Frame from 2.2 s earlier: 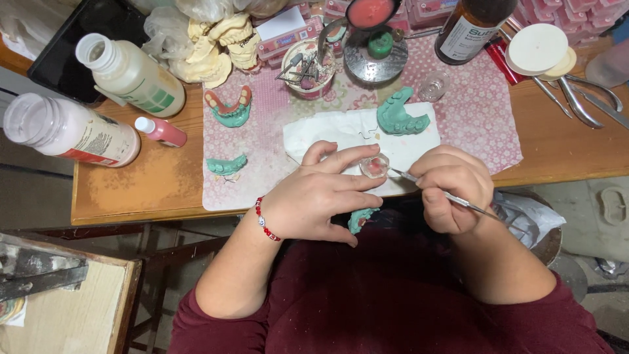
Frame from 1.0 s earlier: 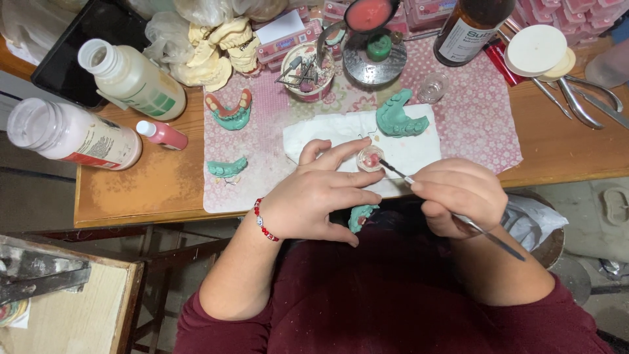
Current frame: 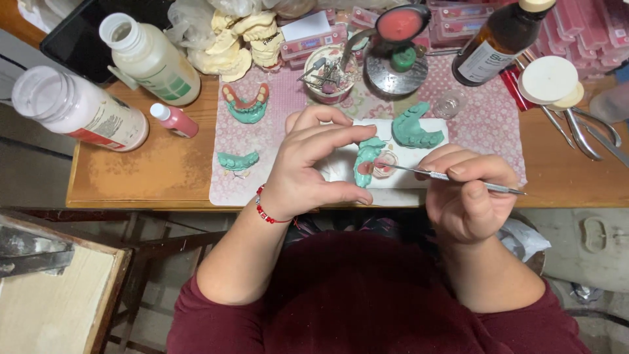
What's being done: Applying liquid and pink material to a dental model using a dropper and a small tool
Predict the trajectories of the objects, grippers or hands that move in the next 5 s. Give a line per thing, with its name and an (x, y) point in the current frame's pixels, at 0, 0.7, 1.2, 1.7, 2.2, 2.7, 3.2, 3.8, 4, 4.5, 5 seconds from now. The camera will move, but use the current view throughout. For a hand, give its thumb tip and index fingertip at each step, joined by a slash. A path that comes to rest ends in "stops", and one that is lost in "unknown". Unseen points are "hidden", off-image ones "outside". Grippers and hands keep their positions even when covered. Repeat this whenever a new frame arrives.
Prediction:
green dental model with pink patch: (367, 162) (365, 164) (364, 162) (367, 169) (366, 168) (365, 167) (365, 165) (364, 163) (363, 162) (368, 222) (371, 223)
double-ended metal spatula: (454, 178) (441, 181) (443, 185) (452, 182) (457, 183) (459, 181) (452, 187) (449, 190) (451, 187) (467, 171) (455, 185)
left hand: (371, 202)/(369, 134) (370, 207)/(368, 135) (369, 204)/(365, 134) (370, 210)/(371, 140) (369, 208)/(370, 138) (367, 209)/(369, 138) (368, 208)/(369, 136) (368, 204)/(367, 133) (368, 203)/(366, 133) (358, 256)/(384, 207) (361, 255)/(385, 211)
right hand: (469, 187)/(454, 176) (442, 189)/(432, 179) (451, 191)/(441, 183) (453, 187)/(441, 179) (459, 187)/(446, 178) (460, 183)/(448, 174) (445, 191)/(435, 182) (450, 194)/(439, 185) (457, 190)/(447, 183) (447, 163)/(430, 163) (437, 179)/(425, 179)

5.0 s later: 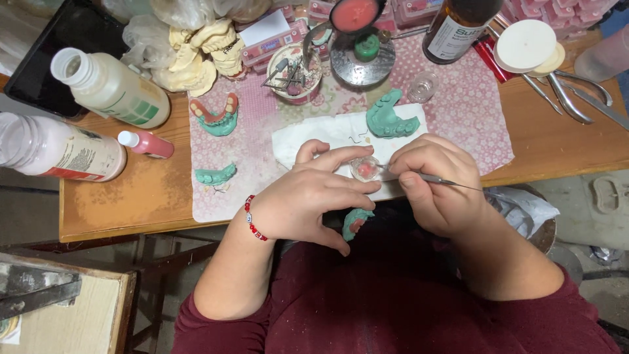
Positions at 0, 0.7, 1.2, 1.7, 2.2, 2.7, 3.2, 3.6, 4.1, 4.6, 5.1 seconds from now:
green dental model with pink patch: (355, 223) (356, 224) (356, 223) (355, 217) (333, 177) (329, 175) (328, 172) (331, 173) (331, 171) (331, 169) (332, 160)
double-ended metal spatula: (428, 177) (433, 205) (432, 210) (438, 212) (473, 198) (411, 199) (427, 201) (420, 200) (424, 202) (440, 183) (494, 131)
left hand: (349, 257)/(367, 209) (353, 255)/(370, 208) (353, 255)/(371, 208) (350, 253)/(367, 203) (338, 223)/(336, 153) (335, 218)/(330, 146) (335, 214)/(329, 143) (338, 209)/(334, 144) (338, 207)/(332, 143) (338, 208)/(331, 139) (341, 200)/(331, 133)
right hand: (407, 174)/(398, 173) (407, 197)/(395, 194) (409, 205)/(398, 195) (428, 217)/(410, 193) (481, 207)/(461, 187) (412, 209)/(401, 195) (421, 207)/(412, 199) (413, 205)/(401, 193) (416, 208)/(405, 198) (438, 188)/(426, 180) (467, 124)/(469, 120)

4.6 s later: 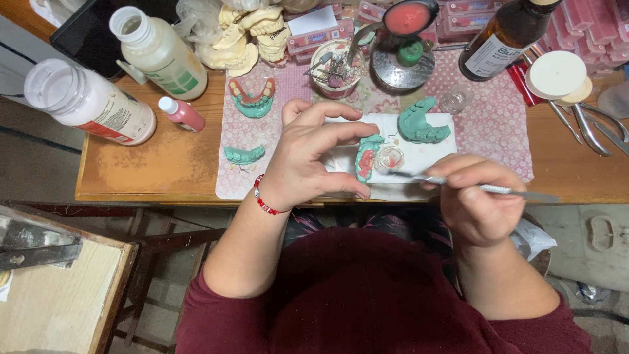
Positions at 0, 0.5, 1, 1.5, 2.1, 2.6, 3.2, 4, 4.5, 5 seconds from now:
double-ended metal spatula: (470, 186) (527, 143) (480, 109) (501, 103) (428, 167) (424, 167) (431, 176) (479, 200) (477, 202) (478, 193)
left hand: (368, 197)/(371, 130) (371, 190)/(370, 125) (372, 190)/(372, 126) (372, 189)/(376, 124) (370, 197)/(379, 132) (370, 197)/(379, 134) (372, 195)/(379, 134) (371, 198)/(380, 135) (372, 201)/(381, 139) (372, 203)/(380, 142)
right hand: (467, 190)/(456, 182) (502, 133)/(503, 131) (469, 112)/(468, 100) (487, 123)/(487, 114) (415, 205)/(422, 201) (411, 202)/(417, 200) (415, 209)/(419, 203) (462, 201)/(430, 191) (452, 201)/(423, 188) (456, 192)/(426, 182)

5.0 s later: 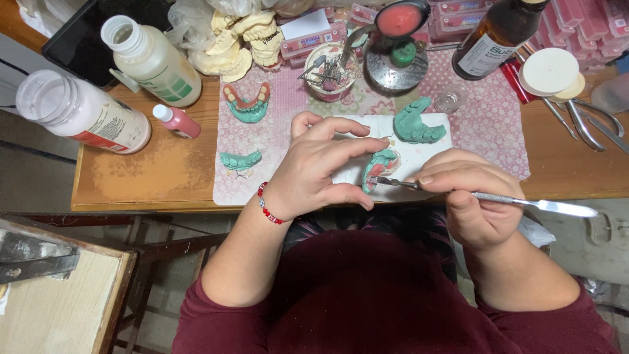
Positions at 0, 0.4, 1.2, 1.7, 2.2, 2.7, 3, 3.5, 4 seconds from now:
green dental model with pink patch: (375, 170) (375, 168) (371, 158) stops
double-ended metal spatula: (480, 196) (527, 164) (547, 118) (533, 99) (550, 132) (489, 174) (486, 185) (482, 192) (490, 180)
left hand: (373, 208)/(380, 146) (372, 206)/(378, 141) (373, 197)/(370, 131) (374, 198)/(371, 133) stops
right hand: (458, 195)/(427, 186) (524, 168)/(500, 154) (504, 104)/(489, 80) (507, 86)/(489, 92) (529, 123)/(507, 122) (453, 175)/(436, 170) (443, 180)/(426, 177) (442, 188)/(425, 183) (455, 178)/(437, 174)

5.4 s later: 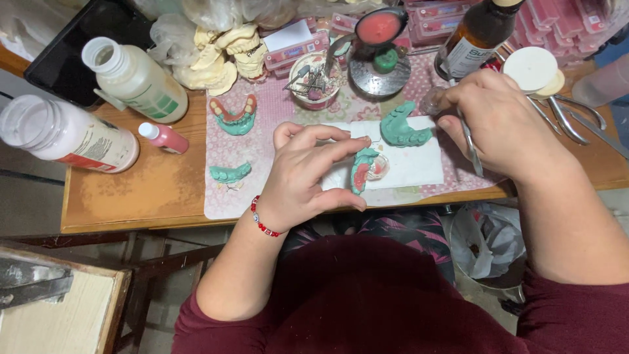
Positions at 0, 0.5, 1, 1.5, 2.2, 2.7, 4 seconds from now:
green dental model with pink patch: (362, 171) (360, 176) (359, 176) (360, 177) (361, 179) (355, 185) (354, 185)
double-ended metal spatula: (466, 133) (425, 190) (409, 189) (409, 198) (446, 167) (448, 201) (449, 215)
left hand: (365, 208)/(363, 144) (363, 213)/(361, 149) (364, 214)/(363, 152) (364, 214)/(358, 153) (362, 217)/(364, 154) (349, 223)/(363, 159) (347, 226)/(362, 159)
right hand: (446, 121)/(447, 106) (417, 211)/(413, 195) (404, 214)/(401, 198) (402, 220)/(401, 208) (434, 188)/(421, 176) (445, 215)/(417, 192) (444, 223)/(416, 205)

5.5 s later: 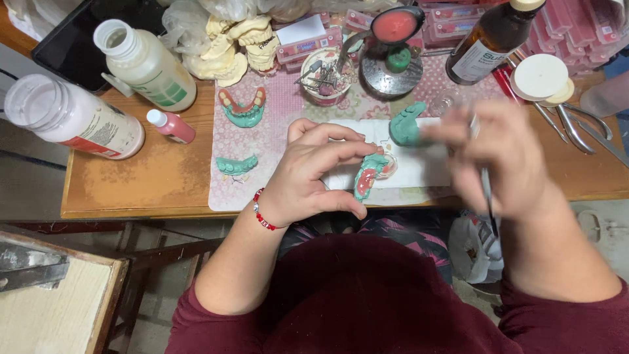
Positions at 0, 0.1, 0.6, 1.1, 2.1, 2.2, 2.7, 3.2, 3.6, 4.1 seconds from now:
double-ended metal spatula: (483, 172) (447, 192) (427, 192) (440, 185) (416, 196) (420, 196) (422, 200) (488, 170) stops
right hand: (452, 151)/(457, 155) (433, 207)/(439, 206) (414, 208)/(420, 206) (419, 193)/(432, 197) (403, 209)/(409, 209) (409, 205)/(417, 209) (412, 199)/(416, 209) (469, 174)/(442, 169) (457, 171)/(429, 167) (452, 173)/(424, 170)

